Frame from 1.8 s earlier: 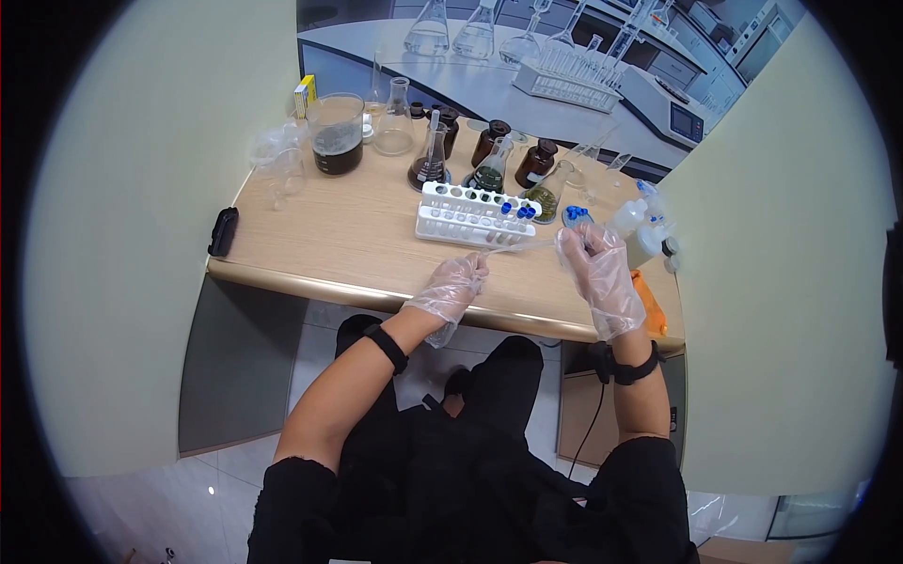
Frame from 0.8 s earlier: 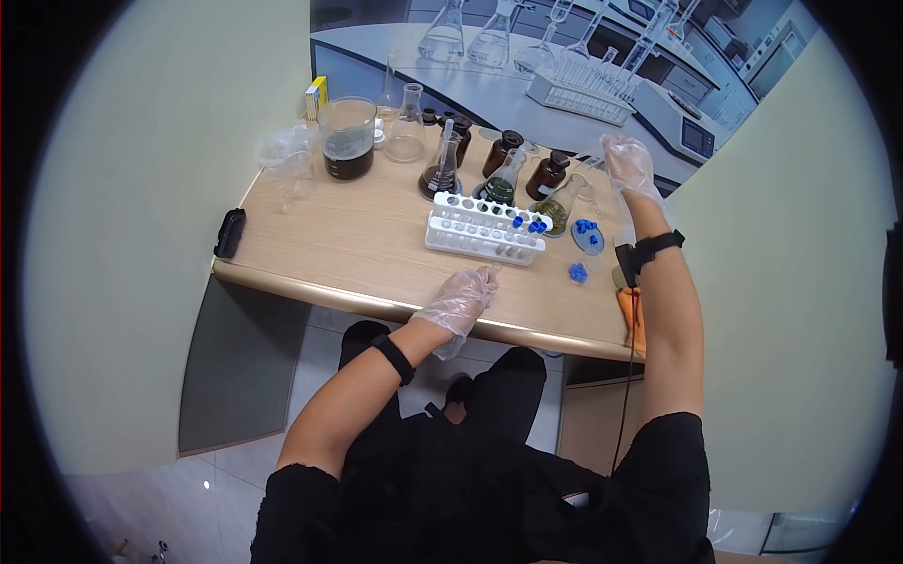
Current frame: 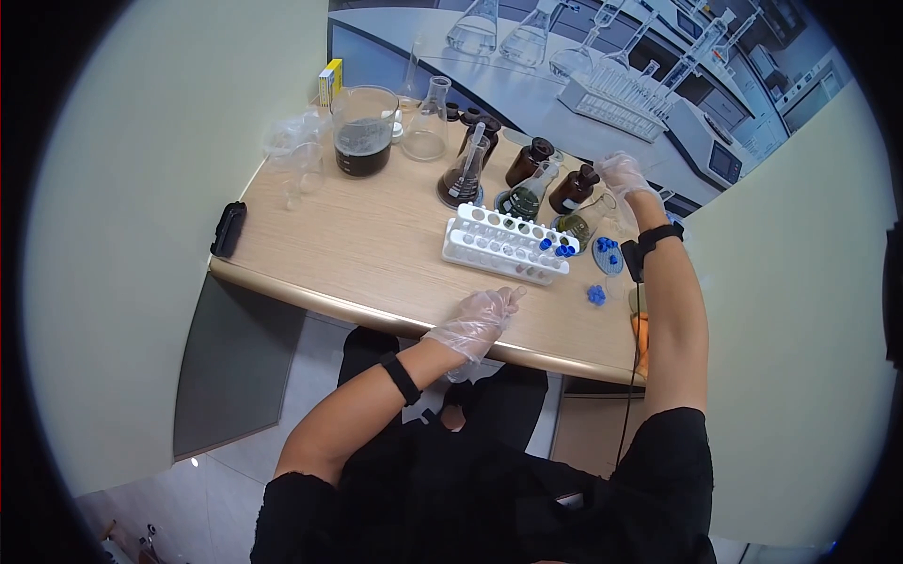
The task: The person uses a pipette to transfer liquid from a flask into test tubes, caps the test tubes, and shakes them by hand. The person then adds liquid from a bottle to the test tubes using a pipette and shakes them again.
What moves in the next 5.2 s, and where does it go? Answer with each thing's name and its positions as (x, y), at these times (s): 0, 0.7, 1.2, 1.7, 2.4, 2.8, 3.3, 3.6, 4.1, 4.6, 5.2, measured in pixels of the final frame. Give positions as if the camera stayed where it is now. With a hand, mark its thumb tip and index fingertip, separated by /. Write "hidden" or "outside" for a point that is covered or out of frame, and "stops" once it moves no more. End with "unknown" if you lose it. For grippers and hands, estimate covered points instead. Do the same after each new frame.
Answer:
clear plastic pipette: (590, 172) (592, 172) (628, 181) (637, 257) (586, 293) (585, 292) (586, 296) (587, 298) (587, 298) (586, 296) (623, 240)
left hand: (516, 309)/(517, 298) (513, 308)/(509, 311) (514, 303)/(510, 309) (515, 305)/(514, 314) (510, 310)/(511, 316) (513, 307)/(513, 312) (514, 304)/(517, 312) stops
right hand: (597, 159)/(604, 165) (600, 166)/(607, 172) (647, 181)/(653, 184) (668, 247)/(664, 266) (621, 281)/(619, 296) (618, 287)/(616, 296) (618, 289)/(622, 315) (617, 289)/(622, 318) (616, 295)/(619, 308) (615, 296)/(615, 303) (653, 236)/(645, 238)

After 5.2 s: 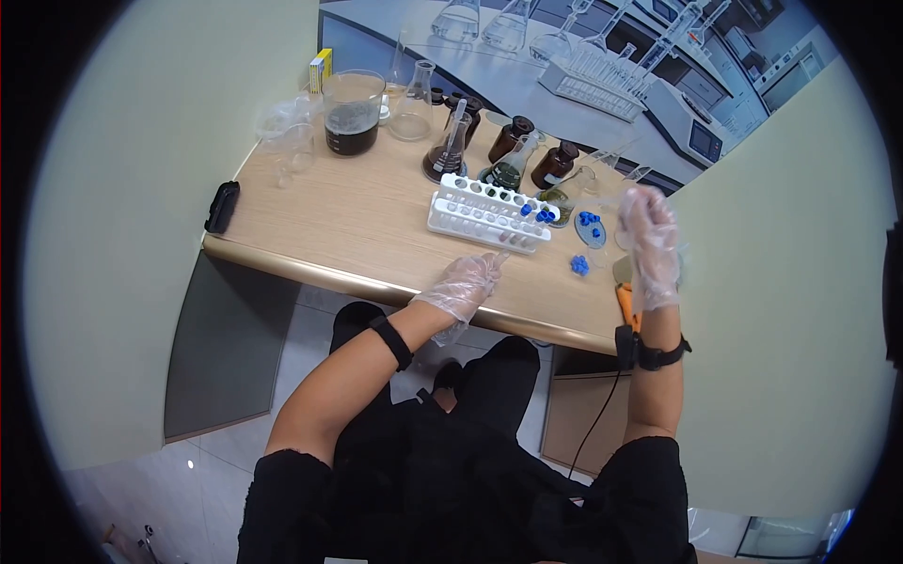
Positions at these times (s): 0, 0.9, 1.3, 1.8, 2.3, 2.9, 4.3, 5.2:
clear plastic pipette: (600, 199) (529, 119) (530, 119) (530, 118) (544, 118) (559, 120) (611, 203) (567, 260)
right hand: (628, 192)/(621, 197) (532, 112)/(543, 123) (534, 112)/(543, 120) (534, 111)/(549, 122) (562, 97)/(580, 105) (579, 108)/(588, 117) (635, 190)/(642, 226) (600, 244)/(608, 281)

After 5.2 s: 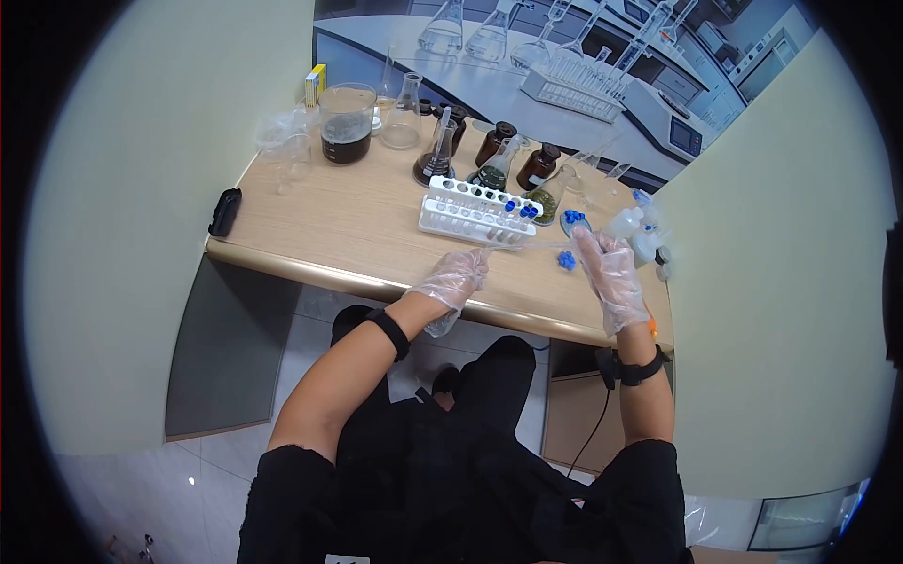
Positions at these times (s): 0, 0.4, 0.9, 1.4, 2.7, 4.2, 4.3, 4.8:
clear plastic pipette: (547, 247) (547, 246) (544, 246) (543, 248) (508, 93) (456, 102) (459, 101) (512, 95)
right hand: (577, 230)/(588, 265) (576, 235)/(588, 265) (574, 239)/(580, 260) (573, 241)/(578, 254) (535, 78)/(546, 88) (458, 100)/(470, 105) (461, 96)/(474, 101) (534, 93)/(545, 99)

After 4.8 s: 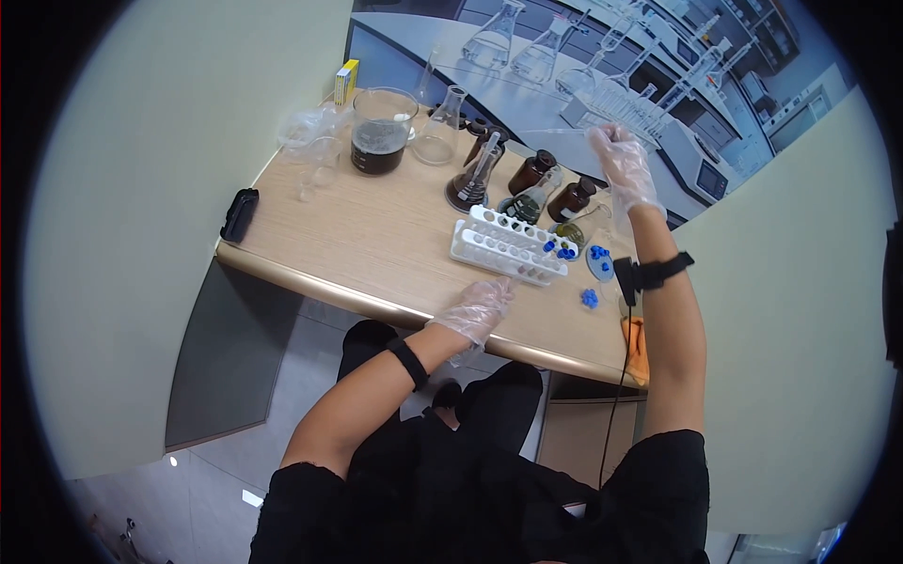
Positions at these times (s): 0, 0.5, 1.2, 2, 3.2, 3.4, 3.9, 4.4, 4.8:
clear plastic pipette: (567, 131) (590, 261) (572, 279) (567, 284) (643, 233) (642, 215) (623, 210) (612, 203) (612, 203)
right hand: (592, 134)/(598, 139) (629, 272)/(626, 271) (611, 296)/(611, 292) (607, 292)/(612, 299) (679, 242)/(672, 241) (677, 226)/(680, 227) (643, 225)/(655, 214) (603, 300)/(605, 292) (595, 298)/(599, 295)

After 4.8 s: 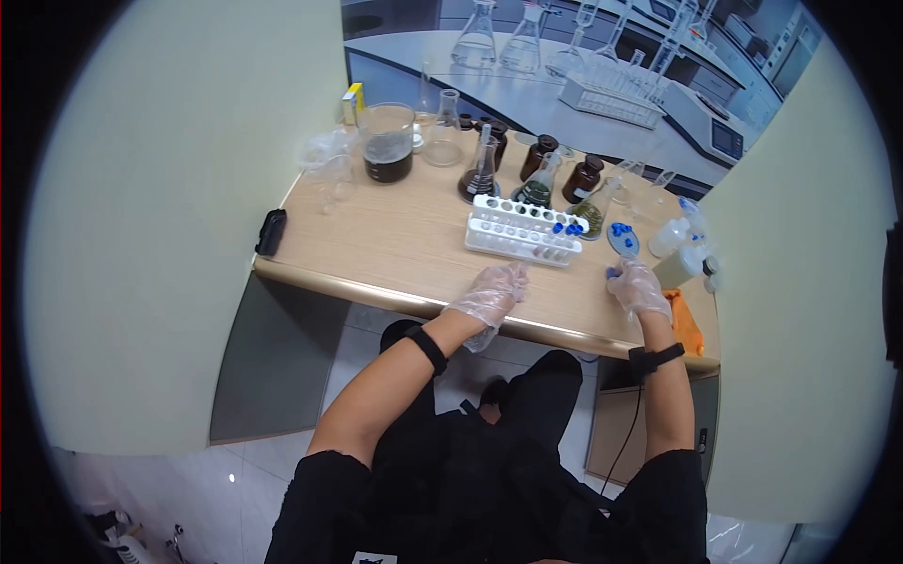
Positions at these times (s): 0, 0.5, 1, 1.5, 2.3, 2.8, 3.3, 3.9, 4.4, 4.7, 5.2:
small blue test tube cap: hidden hidden hidden hidden hidden hidden (631, 259) (584, 258) (530, 258) stops
right hand: (614, 272)/(619, 270) (614, 272)/(619, 272) (612, 277)/(617, 271) (611, 273)/(617, 275) (617, 270)/(623, 268) (620, 272)/(623, 262) (632, 262)/(633, 256) (575, 266)/(570, 263) (538, 261)/(536, 258) stops

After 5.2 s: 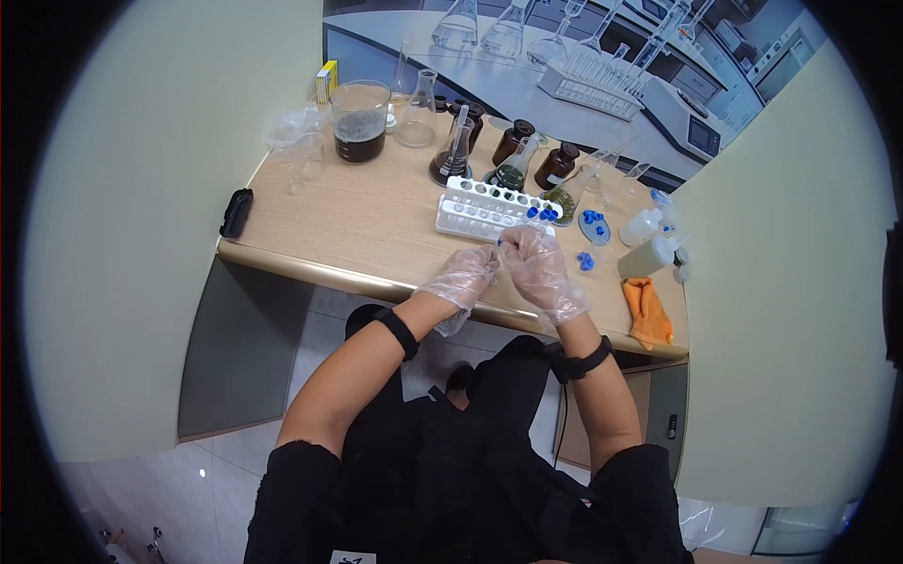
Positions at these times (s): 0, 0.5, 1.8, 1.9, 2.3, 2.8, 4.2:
clear test tube: (494, 254) (526, 214) (507, 218) stops
small blue test tube cap: (499, 243) (542, 197) (521, 207) stops
left hand: (495, 267)/(495, 263) (478, 250)/(485, 266) (451, 261)/(463, 274) (451, 268)/(461, 271) (486, 264)/(492, 247) (494, 264)/(495, 261) (492, 260)/(494, 262)
right hand: (507, 245)/(507, 242) (549, 201)/(551, 196) (515, 204)/(516, 197) (527, 205)/(528, 196) (490, 259)/(493, 253) (544, 185)/(544, 188) (534, 138)/(540, 144)

